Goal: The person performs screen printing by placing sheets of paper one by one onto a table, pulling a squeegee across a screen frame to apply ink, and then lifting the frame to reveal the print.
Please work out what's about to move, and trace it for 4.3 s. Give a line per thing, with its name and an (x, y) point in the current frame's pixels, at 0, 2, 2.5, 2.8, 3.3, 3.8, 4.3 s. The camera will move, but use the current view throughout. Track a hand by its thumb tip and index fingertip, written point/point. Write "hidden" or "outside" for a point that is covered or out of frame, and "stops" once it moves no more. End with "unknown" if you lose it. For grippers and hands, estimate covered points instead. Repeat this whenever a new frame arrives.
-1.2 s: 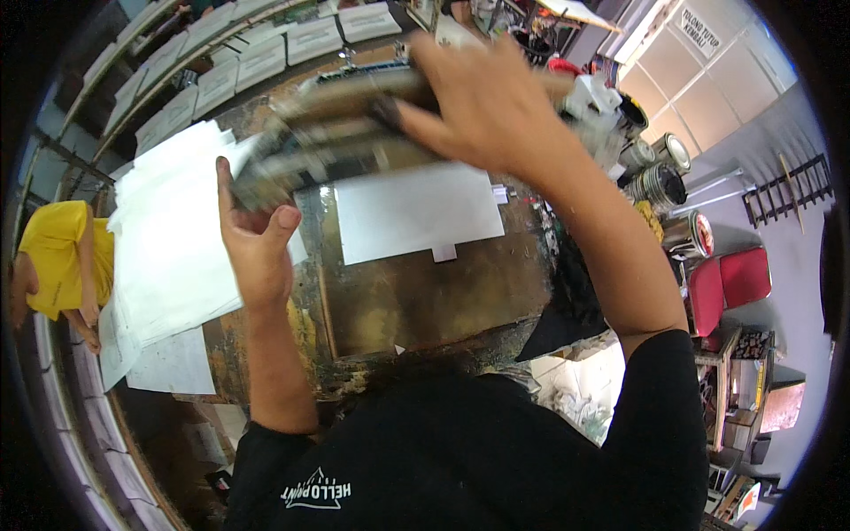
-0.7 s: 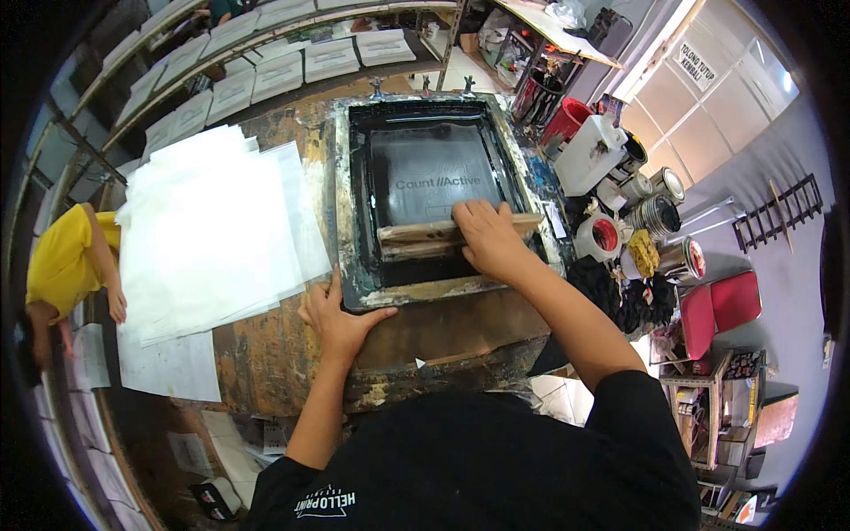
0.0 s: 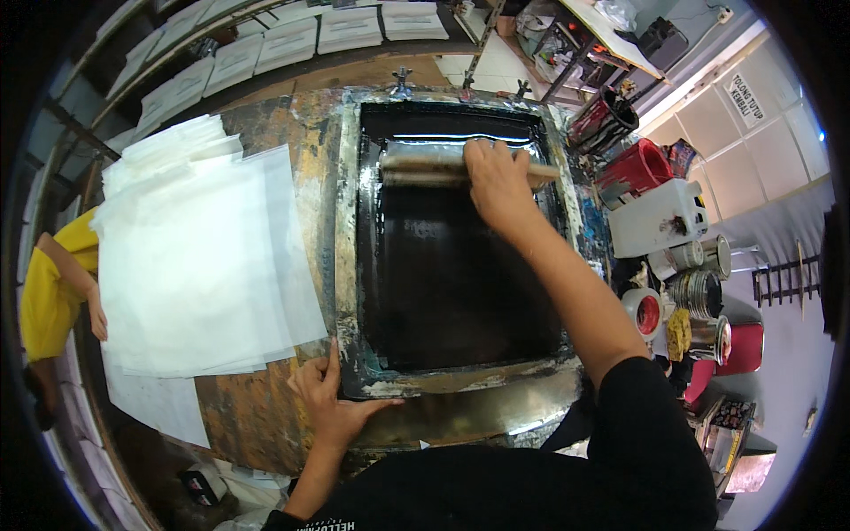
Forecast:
wooden screen printing frame: (458, 246) (474, 151) (515, 147) (561, 213) (619, 200) (476, 255) (461, 242)
wooden squeegee: (465, 171) (605, 111) (611, 77) (602, 155) (548, 216) (523, 242) (466, 121)
white sheet: hidden (272, 297) (174, 339) (174, 339) (174, 339) (174, 339) hidden
white sheet: (252, 255) (252, 255) (271, 263) (450, 260) (467, 252) (474, 365) (474, 365)
left hand: (398, 404)/(332, 340) (184, 336)/(188, 335) (367, 355)/(325, 288) (504, 366)/(485, 292) (523, 379)/(520, 309) (379, 385)/(285, 283) (398, 399)/(332, 337)
right hand: (480, 175)/(471, 155) (649, 134)/(677, 102) (634, 102)/(649, 89) (636, 89)/(659, 167) (703, 44)/(705, 157) (539, 276)/(553, 227) (479, 134)/(473, 107)

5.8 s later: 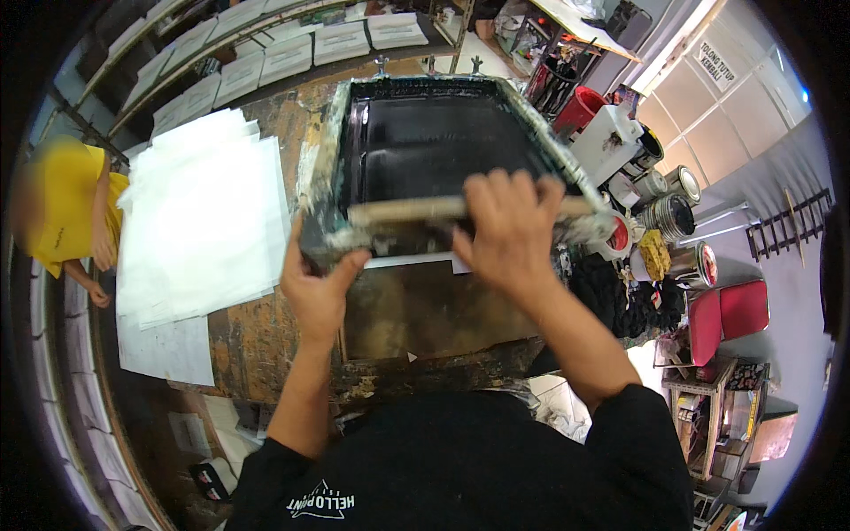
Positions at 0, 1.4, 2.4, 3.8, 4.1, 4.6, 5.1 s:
wooden screen printing frame: (438, 159) (399, 77) hidden (435, 193) (436, 194) (443, 175) (432, 54)
wooden squeegee: (465, 210) (452, 37) hidden (438, 166) (432, 110) (460, 230) (447, 13)
white sheet: (409, 260) (189, 240) (142, 242) hidden hidden hidden hidden
left hand: (360, 254)/(305, 212) (178, 281)/(160, 286) (520, 298)/(502, 232) (386, 324)/(332, 270) (386, 323)/(330, 269) (385, 293)/(324, 245) (362, 136)/(356, 124)
right hand: (448, 232)/(469, 194) (461, 39)/(485, 18) unknown

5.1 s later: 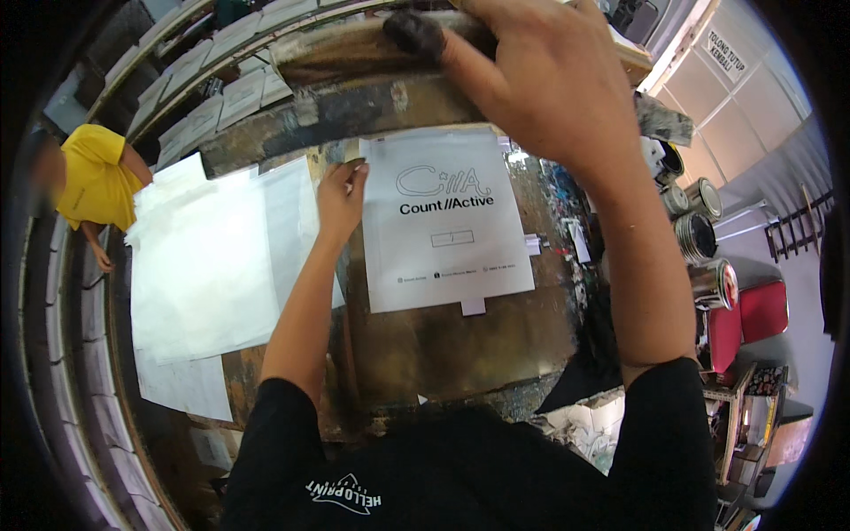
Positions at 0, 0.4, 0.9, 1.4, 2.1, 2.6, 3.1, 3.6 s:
wooden screen printing frame: (412, 104) (393, 62) (391, 123) (419, 104) (434, 162) (442, 195) (443, 214) (441, 216)
wooden squeegee: (425, 46) (392, 23) (444, 68) (436, 41) (445, 116) (450, 160) (442, 127) (437, 142)
white sheet: (445, 219) (441, 211) (244, 278) (202, 289) (202, 289) (202, 289) hidden hidden
white sheet: (276, 246) (276, 246) (276, 246) (294, 245) (448, 222) (446, 284) hidden hidden
left hand: (361, 169)/(354, 155) (350, 154)/(345, 156) (179, 320)/(184, 326) (377, 336)/(347, 275) (512, 339)/(493, 274) (357, 280)/(309, 230) (397, 357)/(337, 303) (396, 362)/(344, 310)
right hand: (414, 29)/(484, 40) outside/(487, 25) (468, 64)/(491, 22) (441, 41)/(479, 34) unknown

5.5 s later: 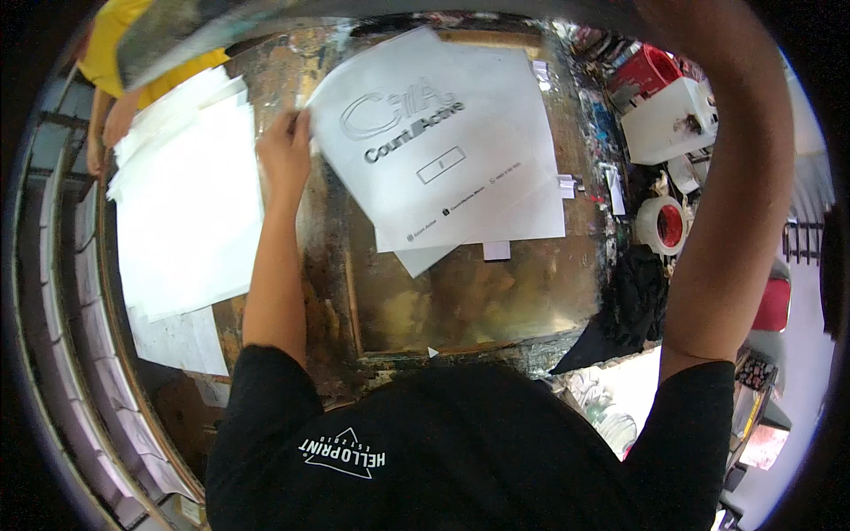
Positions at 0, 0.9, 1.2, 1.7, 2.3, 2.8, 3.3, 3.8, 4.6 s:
wooden screen printing frame: hidden (408, 23) (470, 65) (477, 4) (473, 141) (470, 146) (462, 155) (470, 144) outside
wooden squeegee: hidden outside outside (469, 105) (490, 165) (484, 233) (459, 65) (484, 184) hidden
white sheet: (422, 149) (112, 270) (112, 270) (112, 270) hidden hidden hidden hidden hidden
white sheet: hidden (287, 198) (455, 157) (465, 149) hidden hidden hidden hidden (466, 152)
left hand: (306, 113)/(302, 117) (368, 300)/(336, 228) (509, 268)/(488, 189) (531, 282)/(517, 198) (391, 272)/(336, 209) (405, 293)/(343, 238) (403, 311)/(336, 249) (399, 290)/(332, 234) (392, 72)/(384, 60)

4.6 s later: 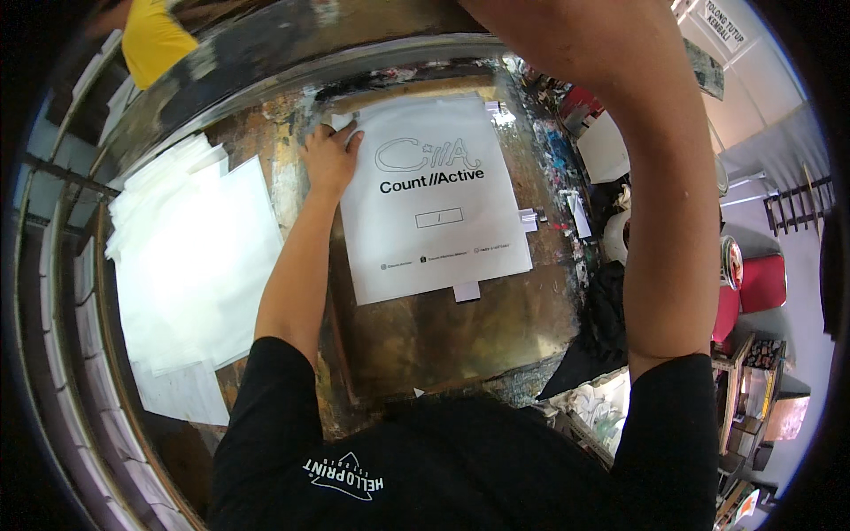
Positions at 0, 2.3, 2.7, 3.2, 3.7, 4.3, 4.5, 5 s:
wooden screen printing frame: (359, 37) (371, 82) (425, 153) (426, 197) (426, 199) (431, 193) (430, 192) (384, 146)
wooden squeegee: hidden hidden (425, 91) (419, 95) (412, 108) (454, 273) (451, 263) (381, 72)
white sheet: (219, 259) (432, 204) (441, 268) hidden hidden hidden hidden (430, 213)
left hand: (357, 132)/(348, 120) (516, 326)/(502, 248) (322, 261)/(252, 203) (389, 348)/(319, 295) (391, 355)/(327, 301) (387, 337)/(327, 291) (379, 327)/(316, 289) (287, 176)/(276, 166)
right hand: outside outside/(489, 28) (425, 108)/(462, 57) (428, 112)/(416, 84) (423, 119)/(415, 100) (465, 283)/(456, 264) (452, 283)/(455, 257) (389, 68)/(463, 32)

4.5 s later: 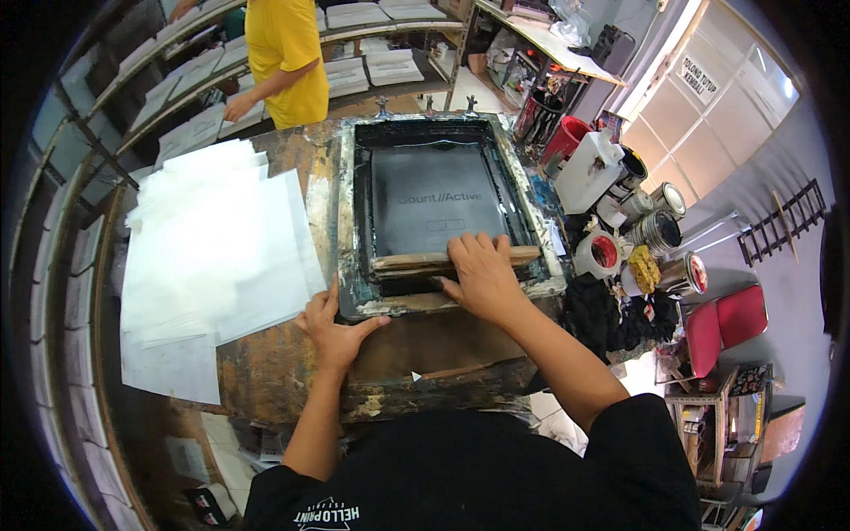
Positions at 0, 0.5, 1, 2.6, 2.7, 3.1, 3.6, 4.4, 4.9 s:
wooden screen printing frame: (438, 210) (432, 137) (424, 81) hidden hidden (440, 166) (435, 215) (435, 216) (440, 185)
wooden squeegee: (452, 262) (436, 97) (428, 51) hidden hidden (449, 131) (454, 277) (432, 151) (463, 217)
white sheet: (259, 255) (259, 255) (259, 255) (444, 211) (444, 212) (446, 241) stops
left hand: (383, 320)/(333, 281) (327, 181)/(316, 174) (347, 174)/(342, 176) (512, 330)/(500, 264) (510, 327)/(499, 259) (338, 226)/(286, 186) (383, 335)/(341, 292) (382, 343)/(336, 293) (359, 264)/(313, 229)
right hand: (451, 280)/(456, 254) (443, 94)/(479, 83) (421, 30)/(487, 60) unknown

